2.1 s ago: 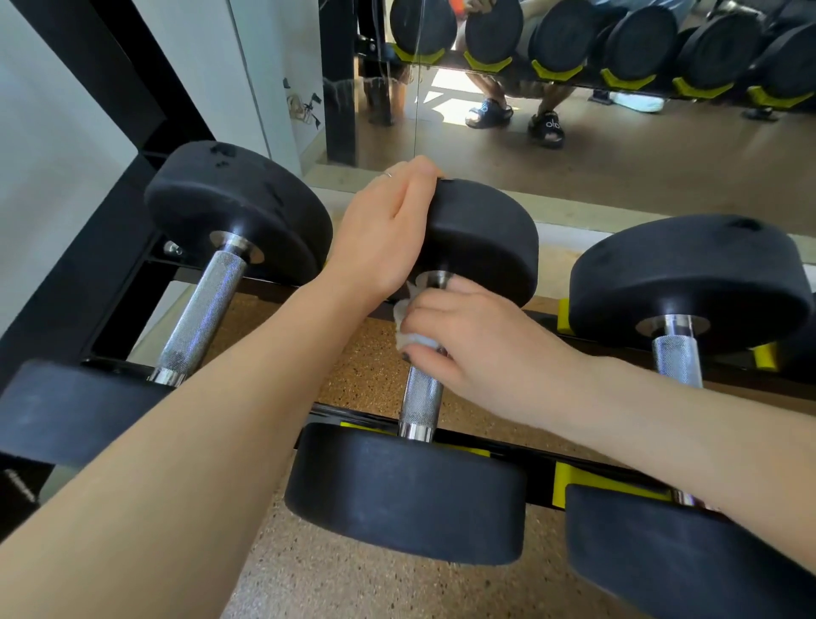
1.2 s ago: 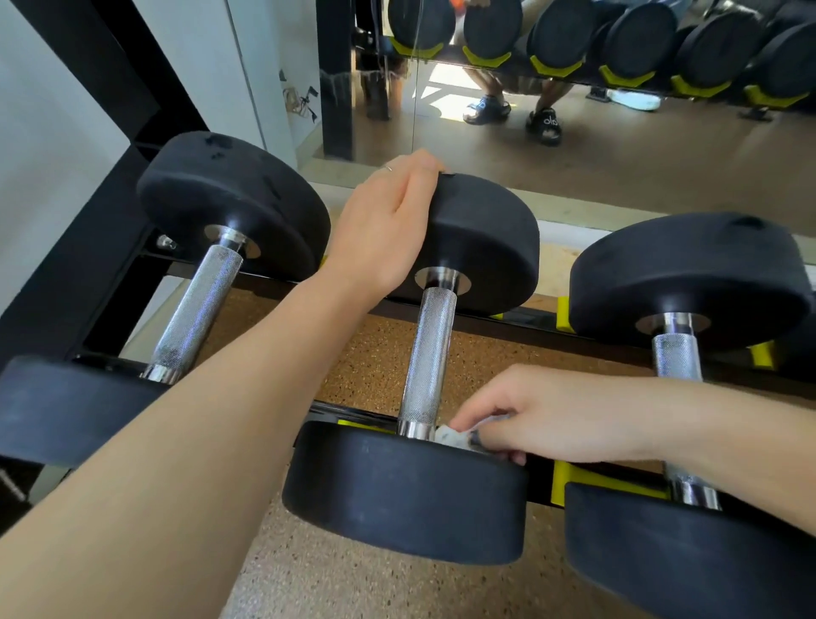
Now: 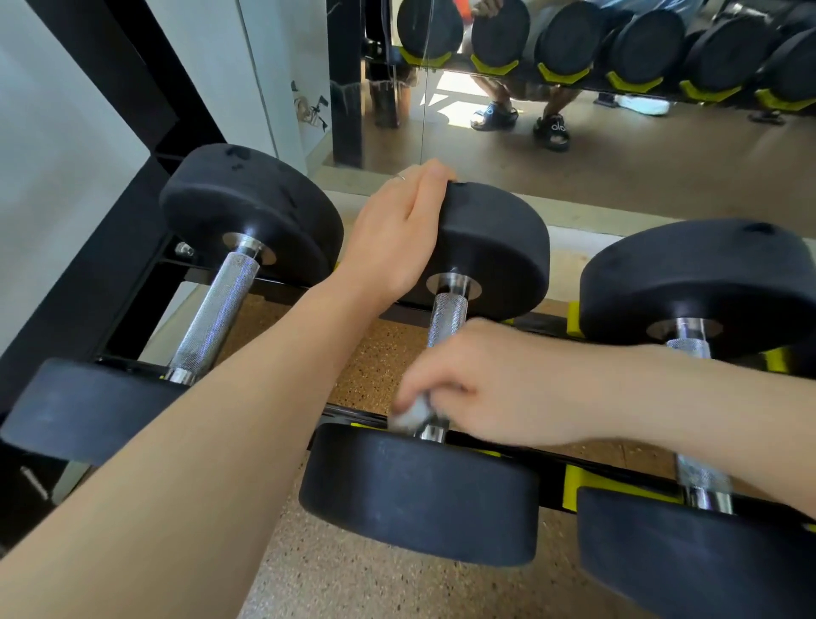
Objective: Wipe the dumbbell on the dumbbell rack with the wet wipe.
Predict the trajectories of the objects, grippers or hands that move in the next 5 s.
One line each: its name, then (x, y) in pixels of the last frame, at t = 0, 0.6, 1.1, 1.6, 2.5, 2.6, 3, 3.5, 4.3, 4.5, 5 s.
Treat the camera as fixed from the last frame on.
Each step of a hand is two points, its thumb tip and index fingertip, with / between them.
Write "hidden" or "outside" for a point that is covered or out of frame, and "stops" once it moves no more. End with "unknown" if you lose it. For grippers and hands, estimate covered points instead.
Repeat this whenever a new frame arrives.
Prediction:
white wet wipe: (413, 413) (459, 324) (470, 360) (463, 376) (425, 307) (414, 360) (410, 330) (351, 308) (265, 276) stops
left hand: (431, 167)/(448, 207) (430, 164)/(448, 203) (431, 163)/(449, 203) (430, 164)/(448, 201) (431, 168)/(449, 200) (432, 168)/(448, 202) (424, 178)/(451, 179) (200, 148)/(242, 135) (158, 151)/(204, 129) stops
right hand: (435, 374)/(384, 397) (490, 312)/(445, 307) (477, 360)/(460, 371) (473, 378)/(461, 390) (452, 322)/(418, 319) (439, 347)/(399, 358) (444, 346)/(412, 351) (244, 274)/(204, 260) (268, 293)/(246, 270) (260, 307)/(257, 280) (247, 281)/(249, 266)

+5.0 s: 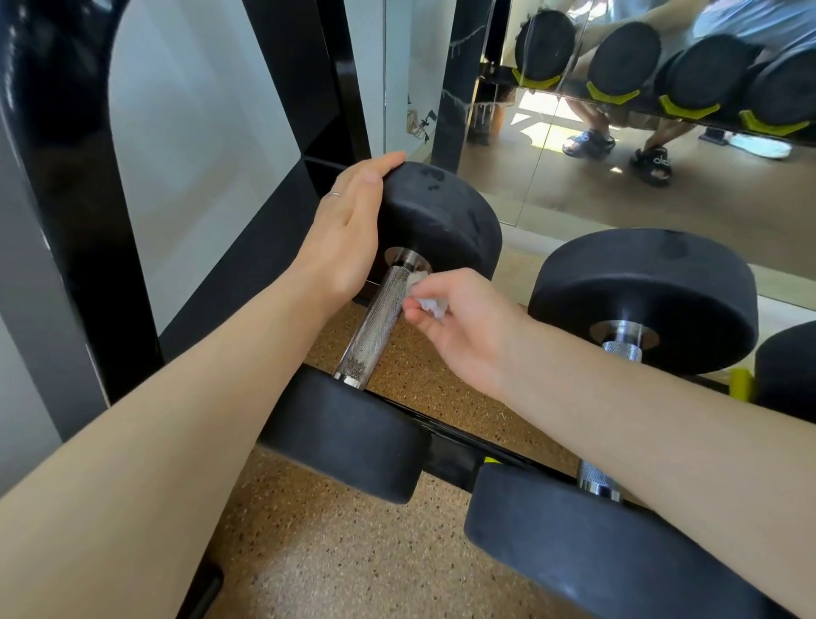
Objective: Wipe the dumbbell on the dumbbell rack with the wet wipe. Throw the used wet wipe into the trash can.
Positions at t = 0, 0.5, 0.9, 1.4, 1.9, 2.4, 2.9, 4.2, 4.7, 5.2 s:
white wet wipe: (425, 294) (368, 289) (365, 310) (345, 321) (329, 358) (423, 307) (401, 362) (348, 369) (402, 266) (393, 367)
left hand: (367, 170)/(402, 151) (354, 159)/(405, 151) (353, 160)/(404, 152) (355, 161)/(404, 149) (354, 162)/(405, 151) (362, 165)/(403, 152) (365, 167)/(403, 150) (357, 159)/(406, 150) (352, 161)/(403, 153) (363, 165)/(406, 150)
right hand: (413, 298)/(407, 281) (384, 299)/(372, 304) (385, 303)/(358, 302) (379, 329)/(342, 332) (385, 376)/(335, 379) (417, 307)/(414, 296) (405, 361)/(376, 349) (387, 365)/(335, 380) (446, 305)/(399, 271) (411, 373)/(397, 372)

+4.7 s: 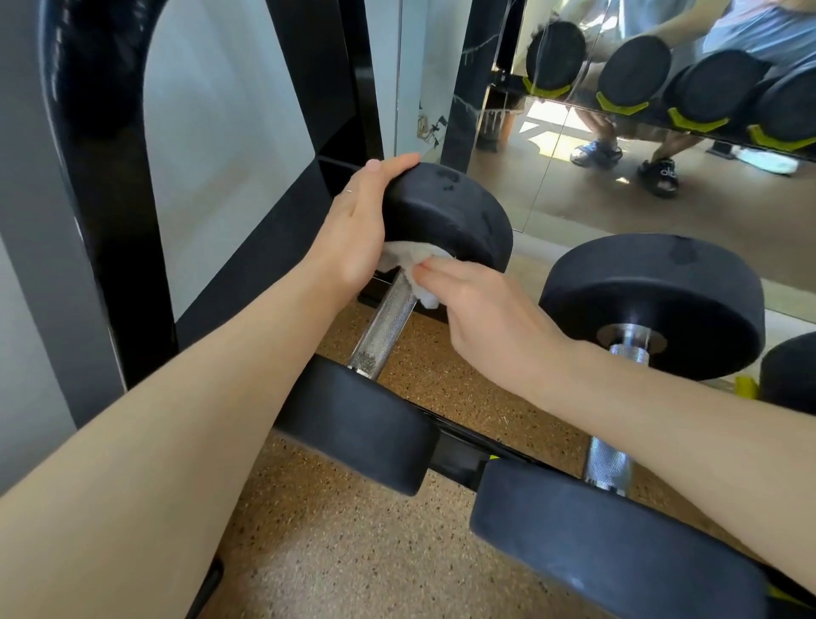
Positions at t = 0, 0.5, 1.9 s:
white wet wipe: (414, 264) (403, 362) outside
left hand: (371, 160)/(420, 154) (381, 164)/(423, 151) outside
right hand: (457, 304)/(411, 269) (421, 369)/(407, 367) outside

